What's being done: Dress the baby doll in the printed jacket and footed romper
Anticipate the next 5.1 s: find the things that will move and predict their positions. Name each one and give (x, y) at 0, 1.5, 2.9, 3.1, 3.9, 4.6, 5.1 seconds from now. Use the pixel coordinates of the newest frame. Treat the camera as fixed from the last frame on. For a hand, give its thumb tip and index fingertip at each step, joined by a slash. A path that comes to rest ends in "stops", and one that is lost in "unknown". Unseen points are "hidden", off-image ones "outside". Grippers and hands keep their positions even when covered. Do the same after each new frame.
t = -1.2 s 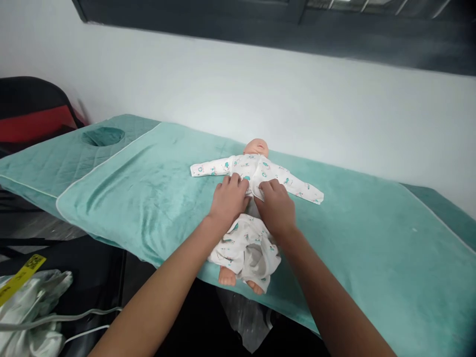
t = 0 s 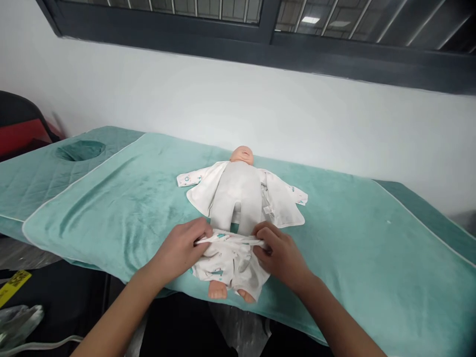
white printed romper pants: (232, 261) (235, 264) (236, 231) (236, 231) (234, 236) (237, 234) (238, 233)
left hand: (205, 241)/(205, 246) (216, 232)/(216, 233) (220, 195)/(220, 194) unknown
right hand: (259, 246)/(256, 246) (261, 249)/(272, 255) (263, 197)/(264, 201) (262, 200)/(262, 199) (259, 196)/(267, 197) (261, 196)/(264, 189) (259, 195)/(259, 179)

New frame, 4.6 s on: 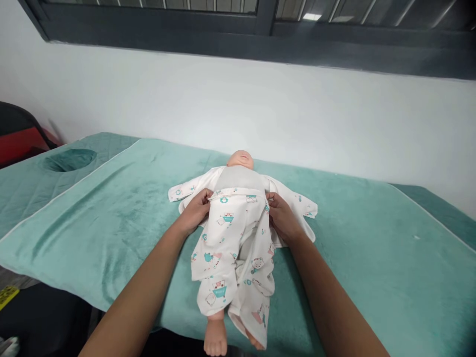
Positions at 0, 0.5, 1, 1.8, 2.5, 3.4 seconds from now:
baby doll: (238, 212) (238, 212) (238, 212) (238, 212) (238, 212) (242, 199)
white printed romper pants: (235, 256) (236, 255) (239, 248) (239, 239) (240, 234) (242, 232)
left hand: (218, 206)/(213, 202) (215, 200)/(215, 196) (221, 184)/(217, 190) (234, 170)/(234, 174) (224, 174)/(222, 177) (218, 202)/(224, 202)
right hand: (262, 210)/(266, 201) (260, 209)/(260, 189) unknown

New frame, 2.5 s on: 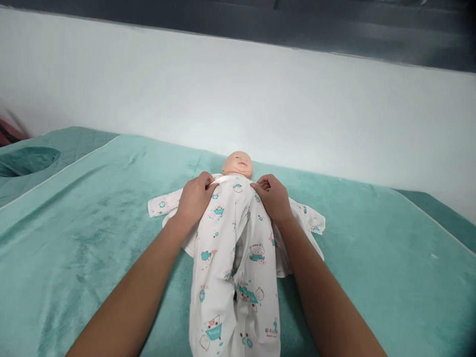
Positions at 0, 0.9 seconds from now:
left hand: (216, 183)/(213, 187) (208, 223)/(214, 222)
right hand: (254, 185)/(258, 186) (263, 213)/(256, 206)

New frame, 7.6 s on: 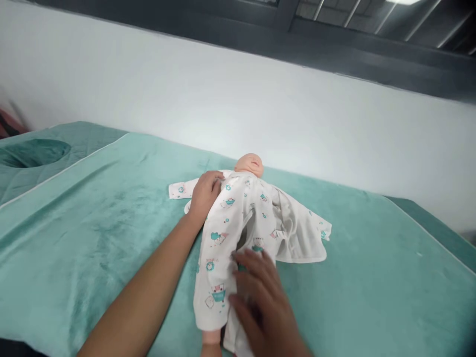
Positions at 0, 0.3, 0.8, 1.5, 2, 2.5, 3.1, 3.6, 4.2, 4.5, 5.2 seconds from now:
white printed baby jacket: (291, 223) (291, 223) (291, 223) (291, 223) (291, 223) (291, 223) (291, 223) (291, 223) (291, 223) (291, 223) (229, 190)
white printed romper pants: (237, 248) (239, 257) (237, 255) (236, 262) (236, 261) (236, 267) (239, 280) (238, 284) (241, 281) (237, 284) (240, 292)
left hand: (218, 182)/(225, 179) (192, 229)/(202, 227) (196, 326)/(204, 306) (201, 329)/outside (200, 354)/(215, 341) outside/(219, 345) outside outside outside outside (215, 202)/(215, 203)
right hand: (238, 289)/(231, 269) (239, 340)/(227, 330) (235, 324)/(233, 340) (218, 348)/(220, 347) outside/(214, 355) outside outside outside outside outside (245, 184)/(247, 184)

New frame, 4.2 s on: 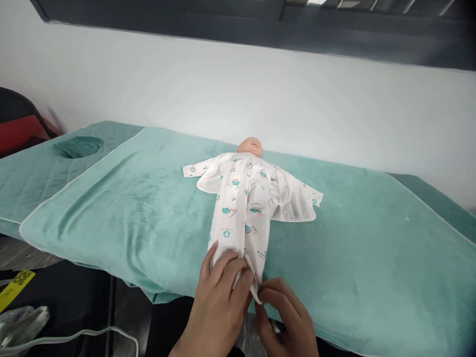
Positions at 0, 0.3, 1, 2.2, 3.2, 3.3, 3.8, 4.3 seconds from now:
white printed baby jacket: (286, 193) (286, 193) (233, 168) (226, 167) (239, 166) (245, 168) (247, 174) (243, 177)
white printed romper pants: (241, 222) (239, 228) (241, 237) stops
left hand: (245, 281)/(255, 278) (241, 294)/(251, 298) (221, 174)/(222, 176) (216, 177)/(216, 177) (226, 158)/(228, 160) (240, 162)/(243, 166) (243, 190)/(251, 181) (219, 197)/(222, 189)
right hand: (263, 302)/(258, 303) (260, 312)/(252, 314) (245, 160)/(247, 160) (227, 165)/(232, 163) (273, 187)/(267, 178) (273, 186)/(269, 177) (241, 164)/(243, 157) (252, 152)/(250, 155)

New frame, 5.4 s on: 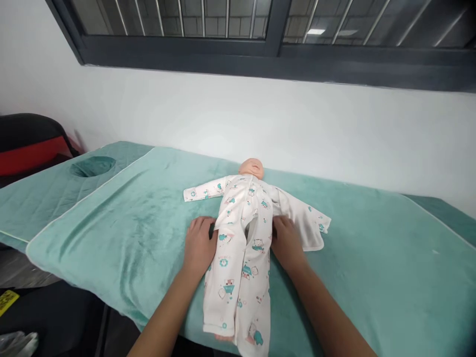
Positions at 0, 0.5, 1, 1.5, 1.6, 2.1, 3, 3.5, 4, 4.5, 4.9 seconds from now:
white printed baby jacket: (249, 200) (248, 201) (249, 200) (248, 202) (249, 202) (249, 204) (245, 206) (246, 209) (244, 213) (247, 219) (248, 220)
left hand: (214, 229)/(217, 224) (216, 225)/(217, 231) (216, 226)/(213, 239) (213, 228)/(213, 229) (212, 229)/(213, 227) (223, 233)/(234, 229) (231, 245)/(239, 231) (219, 235)/(222, 234) (217, 227)/(215, 240) (249, 177)/(250, 179) (251, 172)/(251, 179)
right hand: (275, 228)/(266, 221) (255, 240)/(246, 237) unknown

